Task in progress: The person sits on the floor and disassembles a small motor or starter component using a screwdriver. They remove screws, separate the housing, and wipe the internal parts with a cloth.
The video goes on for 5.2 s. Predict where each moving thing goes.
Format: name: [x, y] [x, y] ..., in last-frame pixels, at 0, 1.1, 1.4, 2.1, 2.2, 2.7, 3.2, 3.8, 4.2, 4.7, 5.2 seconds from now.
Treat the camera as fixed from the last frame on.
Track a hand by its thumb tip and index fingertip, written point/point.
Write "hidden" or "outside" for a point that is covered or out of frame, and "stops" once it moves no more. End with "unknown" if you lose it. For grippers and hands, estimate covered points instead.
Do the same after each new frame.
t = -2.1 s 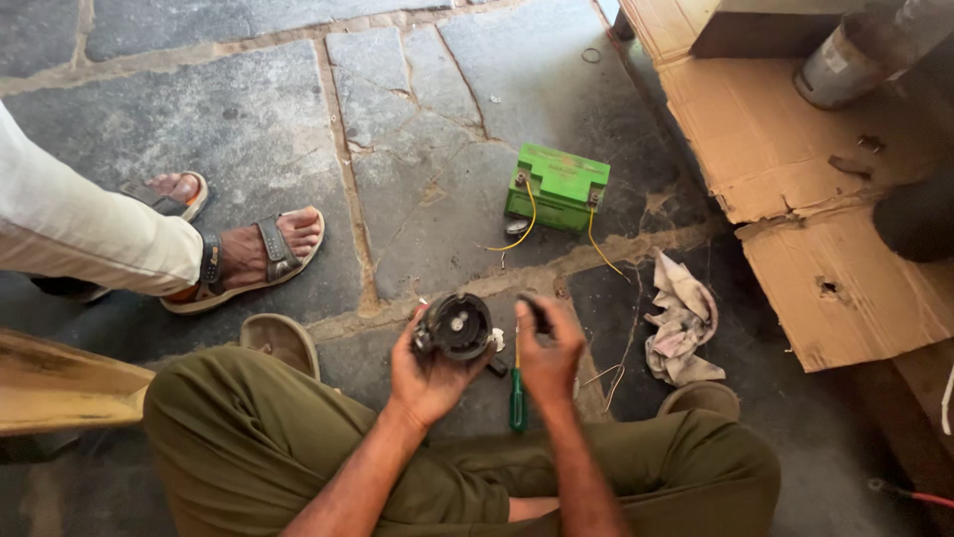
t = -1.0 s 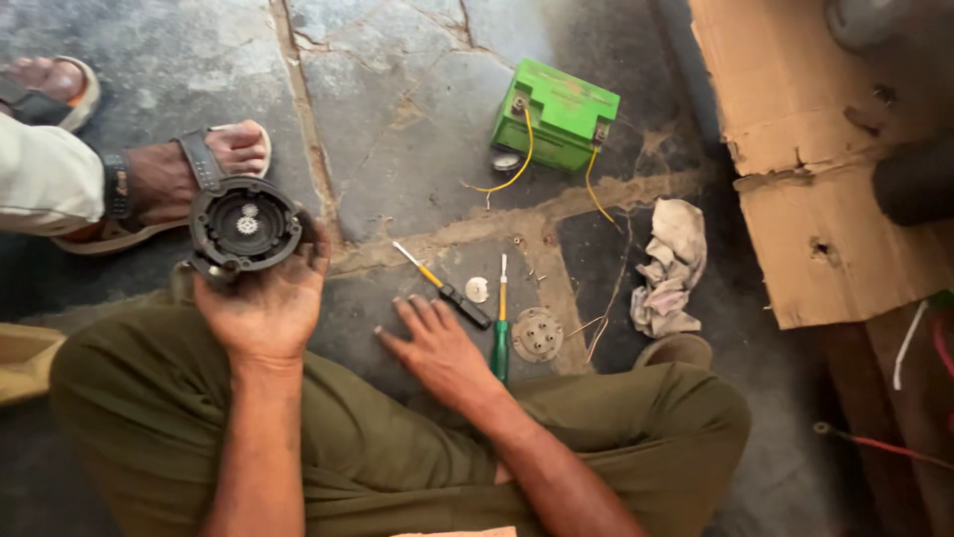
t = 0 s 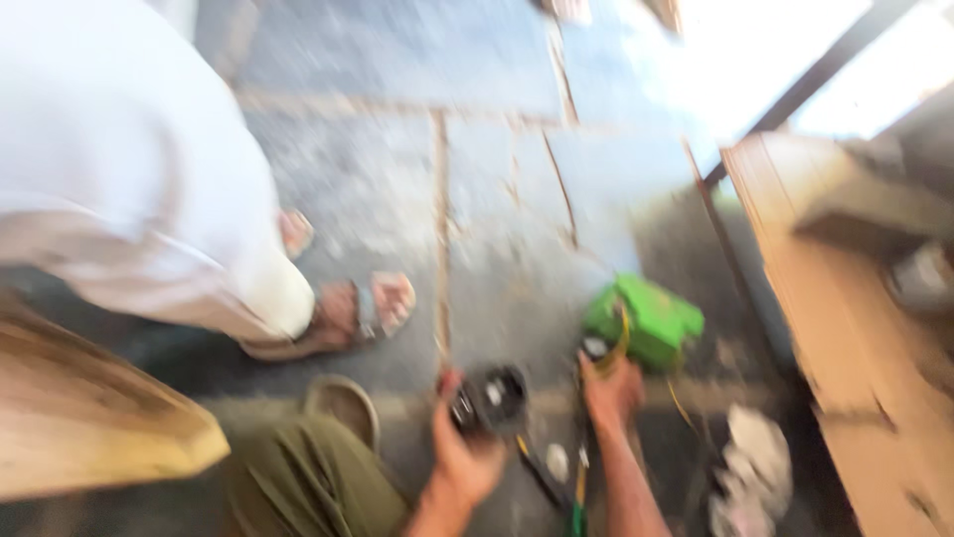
round black motor housing: [489, 400] [500, 414] [503, 421] [526, 441] [520, 447] [510, 451] [515, 451] [527, 450] [528, 457] stops
round silver metal rotor piece: [595, 348] hidden hidden [568, 461] [542, 462] [518, 465] [523, 465] [537, 467] [531, 460] [540, 461] [541, 463]
left hand: [448, 380]/[470, 370] [477, 383]/[505, 371] [493, 403]/[521, 393] [494, 416]/[529, 411] [488, 421]/[523, 417] [485, 432]/[518, 428] [489, 433]/[520, 428] [493, 435]/[523, 431] [496, 435]/[534, 429] [500, 434]/[540, 427] [502, 433]/[542, 429]
right hand: [581, 356]/[609, 356] [624, 393]/[637, 386] [620, 398]/[628, 390] [582, 477]/[585, 456] [556, 473]/[557, 452] [534, 475]/[532, 451] [537, 480]/[532, 449] [538, 470]/[547, 457] [578, 472]/[591, 450] [580, 475]/[581, 462] [577, 474]/[576, 478]

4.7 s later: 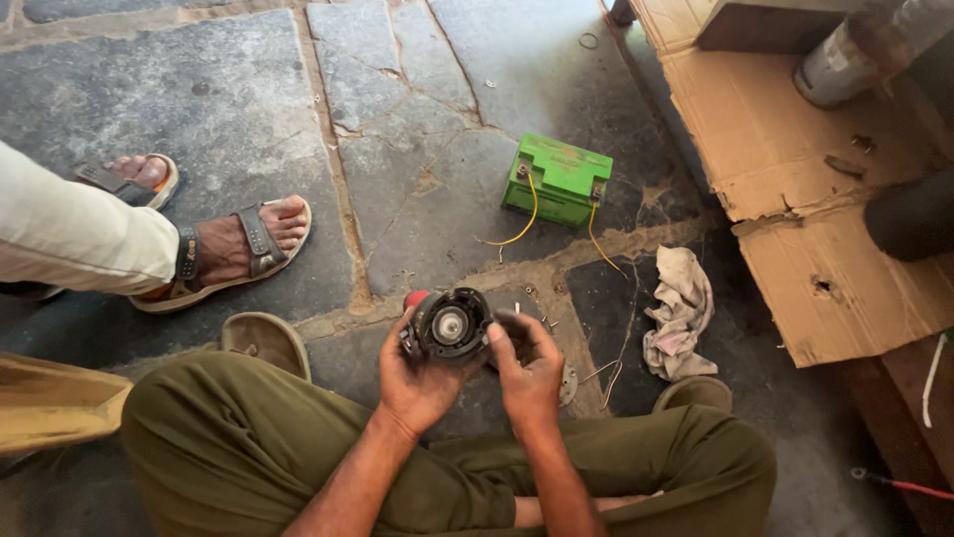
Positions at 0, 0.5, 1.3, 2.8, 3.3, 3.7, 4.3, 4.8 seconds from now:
round black motor housing: [450, 325] [453, 328] [463, 340] [476, 338] [476, 334] [489, 324] stops
round silver metal rotor piece: [450, 325] [454, 328] [466, 340] [479, 338] [479, 333] stops
left hand: [411, 311]/[450, 296] [414, 311]/[455, 299] [429, 317]/[472, 311] [442, 325]/[480, 325] [436, 308]/[483, 309] [417, 305]/[489, 300] [470, 331]/[482, 304] [474, 338]/[480, 308]
right hand: [496, 331]/[498, 320] [497, 332]/[497, 336] [503, 323]/[506, 309] [511, 323]/[505, 309] [511, 315]/[502, 296] [525, 320]/[517, 300] [522, 329]/[512, 304] [510, 337]/[515, 302]

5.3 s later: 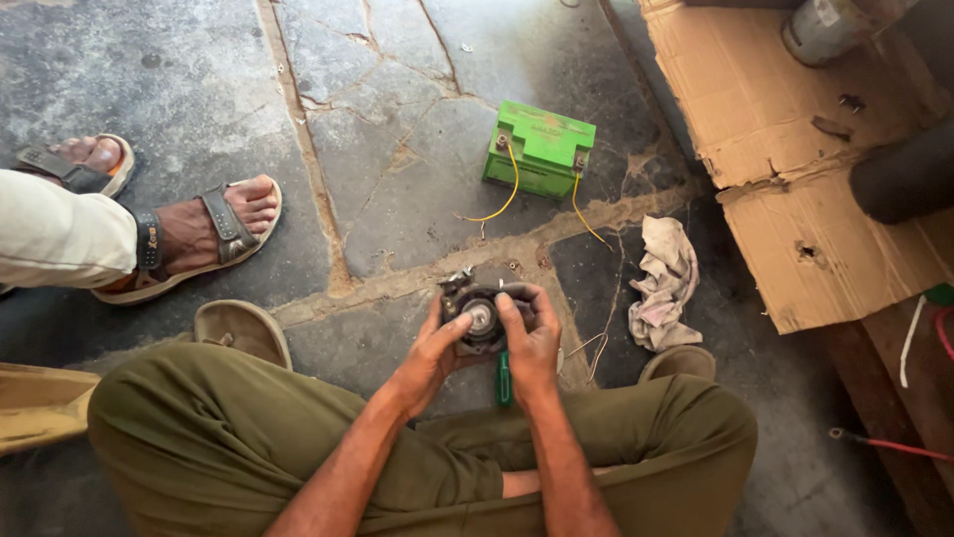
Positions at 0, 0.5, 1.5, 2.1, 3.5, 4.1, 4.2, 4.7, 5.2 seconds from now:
round black motor housing: [477, 318] [477, 322] [462, 301] [427, 268] [428, 259] [439, 273] [440, 274] [449, 274] [454, 278]
round silver metal rotor piece: [477, 318] [477, 322] [462, 301] [427, 268] [428, 259] [441, 273] [440, 274] [450, 274] [454, 278]
small whitish disc: hidden hidden hidden [471, 331] [471, 331] [471, 331] [474, 326] [489, 305] [504, 284]
left hand: [463, 317]/[467, 287] [460, 312]/[472, 290] [426, 303]/[472, 286] [381, 257]/[436, 248] [378, 257]/[441, 251] [392, 264]/[452, 259] [393, 265]/[451, 260] [402, 264]/[450, 257] [407, 263]/[452, 259]
right hand: [504, 299]/[504, 293] [499, 300]/[505, 300] [552, 297]/[556, 277] [502, 341]/[500, 317] [539, 376]/[544, 333] [505, 355]/[506, 326] [492, 354]/[486, 328] [498, 322]/[505, 308] [507, 307]/[523, 274]

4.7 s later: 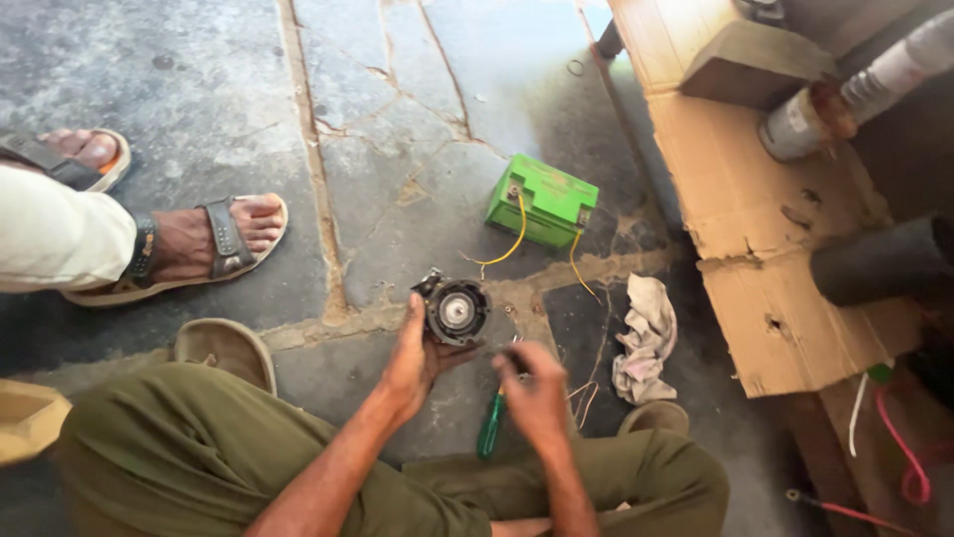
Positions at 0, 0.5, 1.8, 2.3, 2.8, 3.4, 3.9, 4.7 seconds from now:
round black motor housing: [455, 310] [460, 315] [331, 252] [377, 261] [432, 301] [510, 421] [512, 436] [497, 412]
black-handled screwdriver with yellow shaft: hidden hidden [436, 363] [436, 345] [452, 346] [471, 348] stops
round silver metal rotor piece: [456, 310] [460, 315] [332, 252] [377, 261] [432, 301] [510, 421] [512, 436] hidden
small whitish disc: [500, 348] [515, 329] hidden hidden hidden [426, 394] stops
left hand: [412, 297]/[455, 293] [418, 297]/[457, 295] [266, 262]/[347, 243] [319, 261]/[383, 251] [378, 286]/[445, 289] [492, 384]/[518, 389] [501, 400]/[521, 400] [470, 364]/[500, 379]
right hand: [496, 361]/[503, 348] [508, 349]/[525, 317] [427, 367]/[425, 353] [399, 371]/[395, 355] [421, 394]/[421, 380] [559, 369]/[531, 375] [551, 388]/[552, 369] [524, 442]/[516, 420]

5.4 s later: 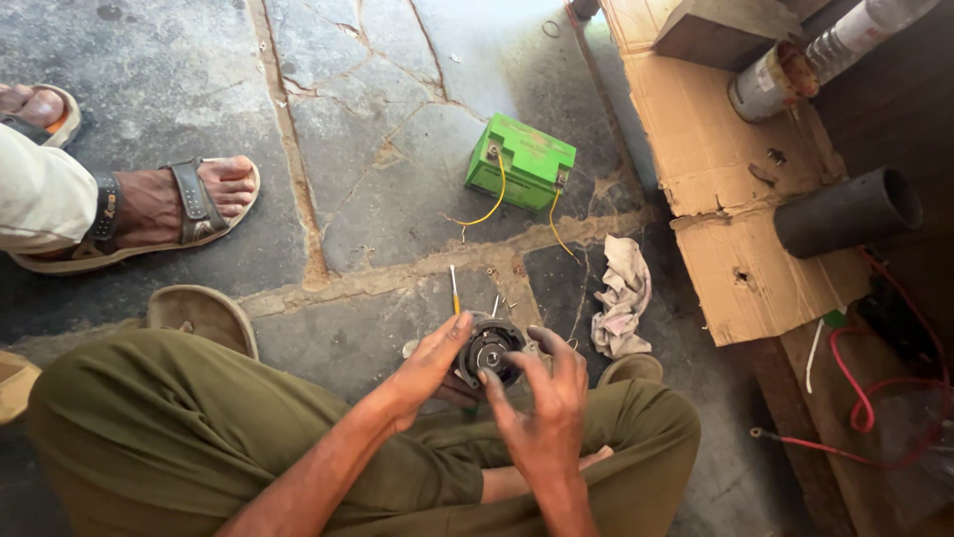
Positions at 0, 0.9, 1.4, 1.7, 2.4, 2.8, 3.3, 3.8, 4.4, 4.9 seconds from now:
round black motor housing: [490, 355] [495, 360] [495, 359] [492, 356] [496, 359] [483, 351] [464, 348] [454, 350] [456, 347] [455, 342]
left hand: [462, 319]/[486, 328] [471, 328]/[488, 328] [465, 326]/[486, 330] [465, 321]/[487, 328] [469, 328]/[489, 320] [462, 333]/[476, 317] [454, 352]/[459, 313] [442, 347]/[441, 309] [440, 347]/[438, 315] [447, 342]/[446, 310]
right hand: [488, 377]/[509, 358] [484, 380]/[517, 348] [483, 375]/[513, 339] [493, 371]/[515, 351] [484, 372]/[510, 339] [476, 366]/[486, 327] [489, 346]/[486, 319] [477, 356]/[482, 326] [476, 353]/[482, 324] [478, 344]/[486, 320]

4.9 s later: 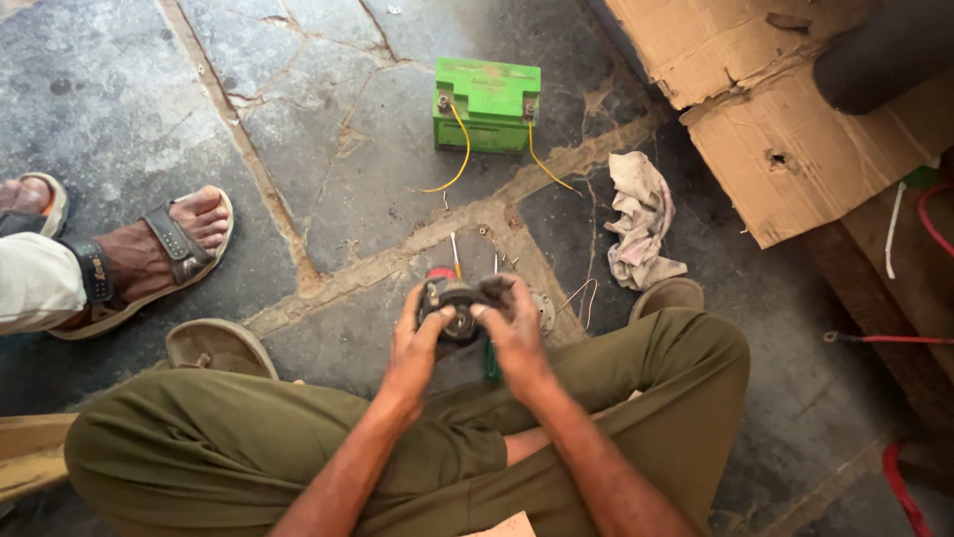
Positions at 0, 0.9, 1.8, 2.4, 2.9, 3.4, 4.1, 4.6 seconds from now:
left hand: [443, 314]/[441, 282] [440, 326]/[436, 279] [435, 324]/[432, 282] [431, 297]/[443, 276] [443, 299]/[448, 279] [453, 306]/[448, 283] [414, 282]/[444, 281] [415, 281]/[437, 279]
right hand: [479, 309]/[484, 283] [481, 329]/[487, 273] [469, 323]/[478, 275] [498, 297]/[491, 271] [484, 319]/[491, 272] [478, 322]/[482, 274] [500, 290]/[483, 272] [500, 285]/[479, 274]

